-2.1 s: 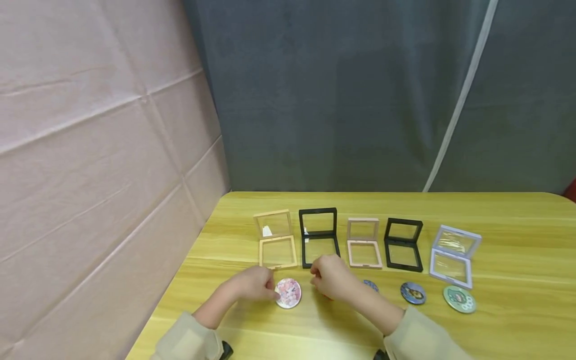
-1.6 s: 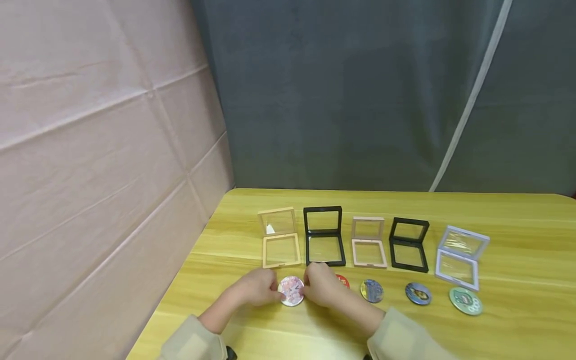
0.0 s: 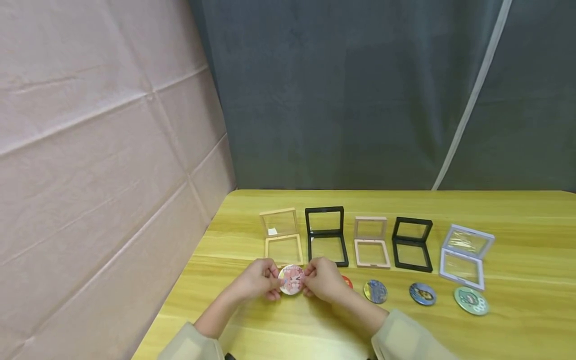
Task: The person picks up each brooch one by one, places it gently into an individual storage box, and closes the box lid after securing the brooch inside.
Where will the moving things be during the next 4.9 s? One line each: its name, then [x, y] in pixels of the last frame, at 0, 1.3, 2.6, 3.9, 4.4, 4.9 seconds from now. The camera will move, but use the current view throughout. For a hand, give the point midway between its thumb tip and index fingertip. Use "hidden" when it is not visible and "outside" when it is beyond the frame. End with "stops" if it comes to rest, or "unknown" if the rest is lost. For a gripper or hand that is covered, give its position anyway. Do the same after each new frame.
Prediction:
pink round brooch: [291, 280] [282, 263] [282, 251] stops
left hand: [280, 284] [272, 267] [272, 256] stops
right hand: [303, 283] [293, 266] [291, 255] stops

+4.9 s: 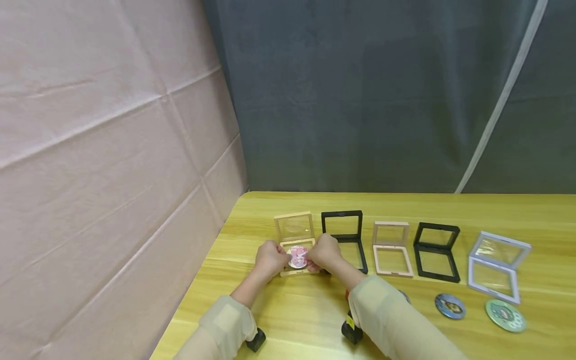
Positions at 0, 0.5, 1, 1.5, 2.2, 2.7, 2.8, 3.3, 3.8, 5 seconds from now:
yellow frame storage box: [296, 242] [296, 242] [296, 242] [296, 242] [296, 244] [297, 247] [297, 248] [298, 255] stops
left hand: [287, 262] [287, 262] [278, 249] [271, 223] [278, 224] [281, 227] [281, 229] [285, 245] [287, 251] [287, 255]
right hand: [308, 262] [308, 262] [313, 261] [311, 276] stops

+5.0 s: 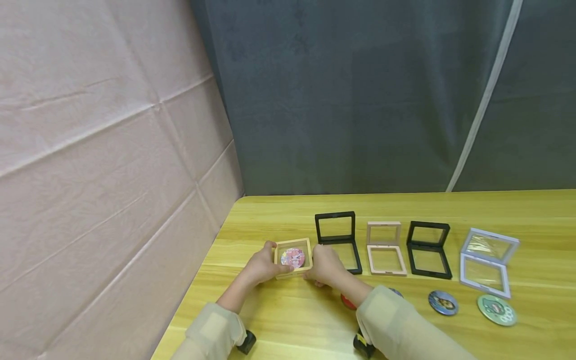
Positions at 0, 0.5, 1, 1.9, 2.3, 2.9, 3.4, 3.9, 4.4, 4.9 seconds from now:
left hand: [283, 258] [283, 258] [283, 259] [284, 260] [293, 253] [336, 288] [344, 303] stops
right hand: [307, 278] [308, 278] [309, 277] [312, 276] [329, 272] [363, 282] [366, 298] stops

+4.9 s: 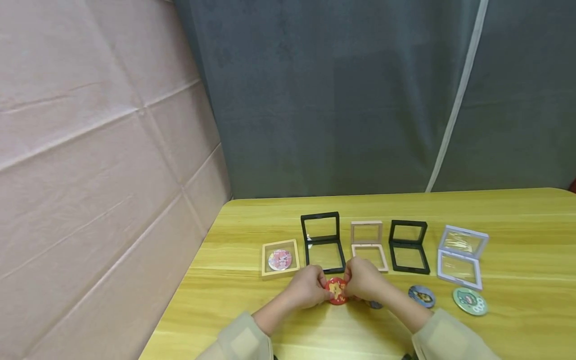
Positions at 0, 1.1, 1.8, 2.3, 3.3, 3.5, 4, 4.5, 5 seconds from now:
red round brooch: [337, 291] [329, 278] [328, 270] [328, 265] [325, 258] stops
left hand: [329, 297] [322, 280] [322, 273] [322, 270] [320, 262] stops
right hand: [347, 293] [338, 282] [336, 273] [335, 268] [333, 260] stops

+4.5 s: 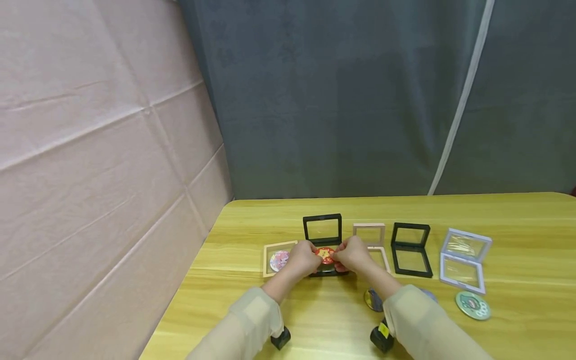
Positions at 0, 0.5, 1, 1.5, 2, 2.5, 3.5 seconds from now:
left hand: [318, 261] [319, 263] [318, 264] [318, 265] [317, 262] [317, 259] [312, 219]
right hand: [334, 259] [335, 260] [333, 261] [334, 263] [334, 262] [340, 265] [340, 275]

